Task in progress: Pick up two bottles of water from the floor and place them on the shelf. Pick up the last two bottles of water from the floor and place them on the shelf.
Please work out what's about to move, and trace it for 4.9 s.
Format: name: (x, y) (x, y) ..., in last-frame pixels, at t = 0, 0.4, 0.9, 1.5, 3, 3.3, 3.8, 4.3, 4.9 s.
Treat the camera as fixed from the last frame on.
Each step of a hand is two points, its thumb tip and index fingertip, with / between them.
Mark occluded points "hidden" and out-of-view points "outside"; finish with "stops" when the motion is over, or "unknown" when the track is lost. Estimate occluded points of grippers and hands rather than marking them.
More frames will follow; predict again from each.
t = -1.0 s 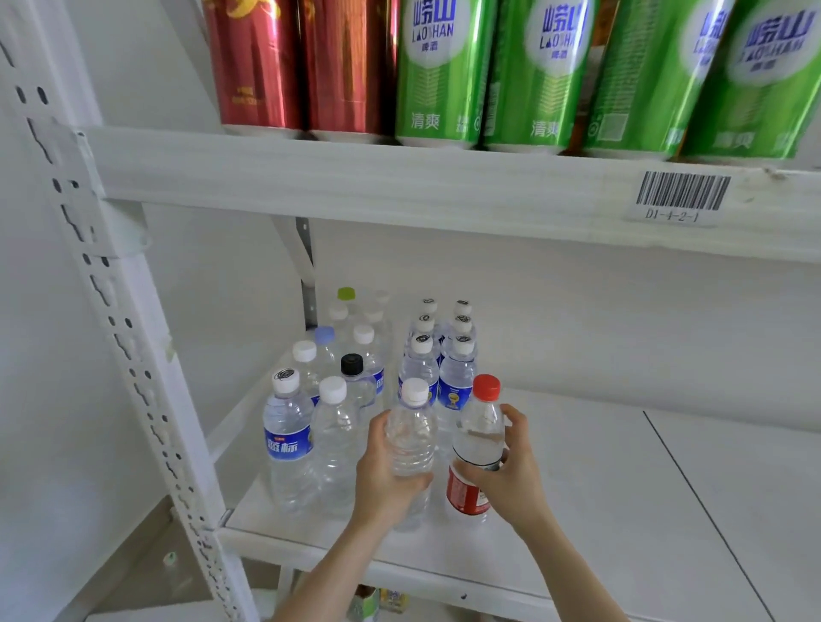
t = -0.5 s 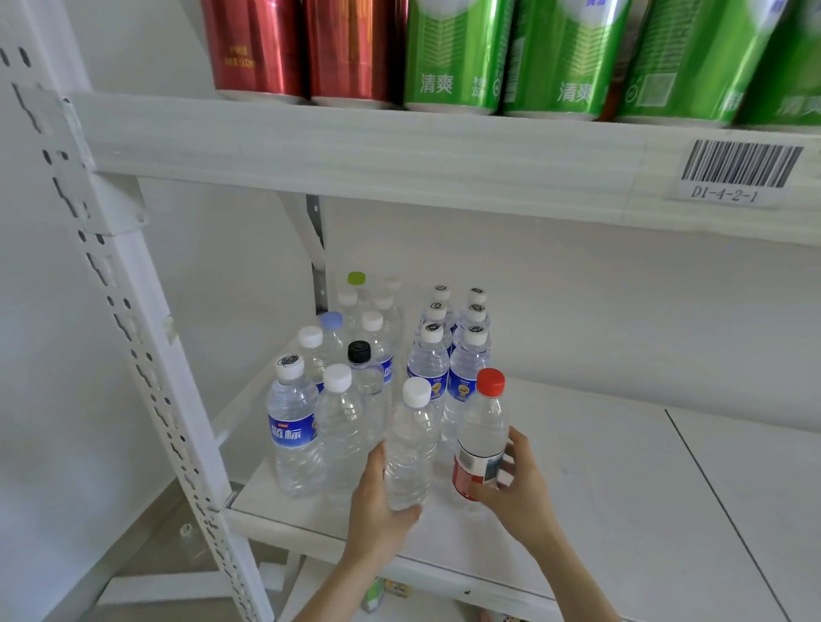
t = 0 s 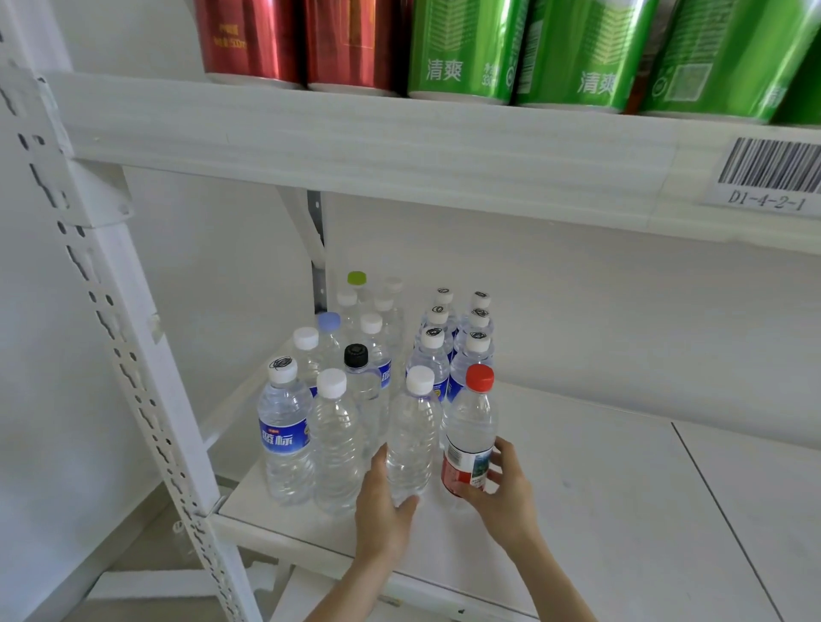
red-capped water bottle with red and white label: (470, 436) (465, 426) (463, 426) (457, 423) stops
left hand: (417, 498)/(386, 444) (416, 482)/(383, 431) (413, 486)/(381, 425) (404, 590)/(388, 539) outside outside outside outside outside
right hand: (453, 486)/(482, 441) (448, 477)/(477, 432) (446, 473)/(477, 434) (494, 586)/(513, 533) outside outside outside outside outside

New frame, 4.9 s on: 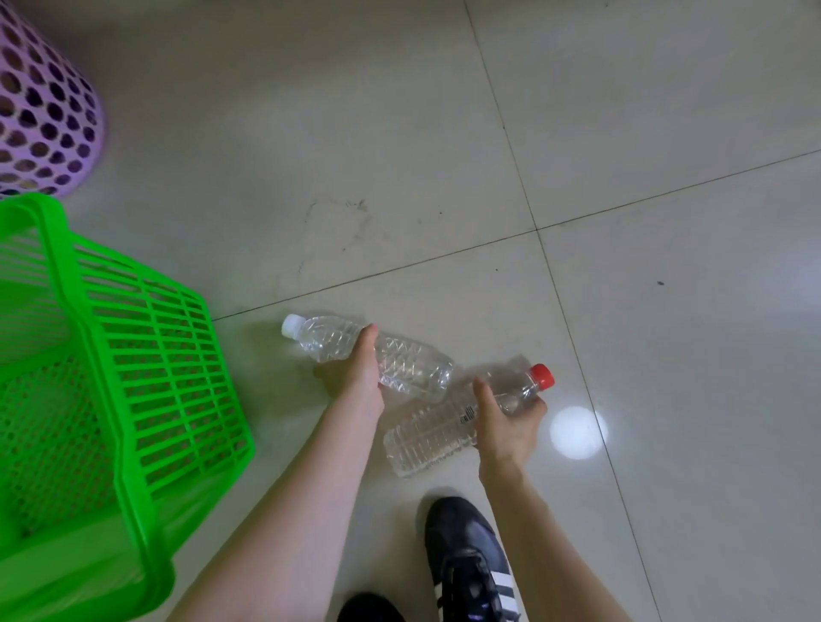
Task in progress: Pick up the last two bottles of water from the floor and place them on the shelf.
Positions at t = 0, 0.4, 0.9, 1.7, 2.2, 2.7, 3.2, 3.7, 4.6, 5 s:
clear water bottle with white cap: (369, 355) (357, 368) (295, 427) hidden hidden hidden hidden hidden hidden hidden
red-capped water bottle with pale label: (467, 421) (481, 427) (603, 471) hidden hidden hidden hidden hidden hidden hidden
left hand: (376, 318)/(346, 352) (372, 344)/(328, 353) (349, 409)/(263, 372) unknown
right hand: (479, 379)/(510, 391) (485, 390)/(526, 389) (571, 403)/(661, 364) unknown

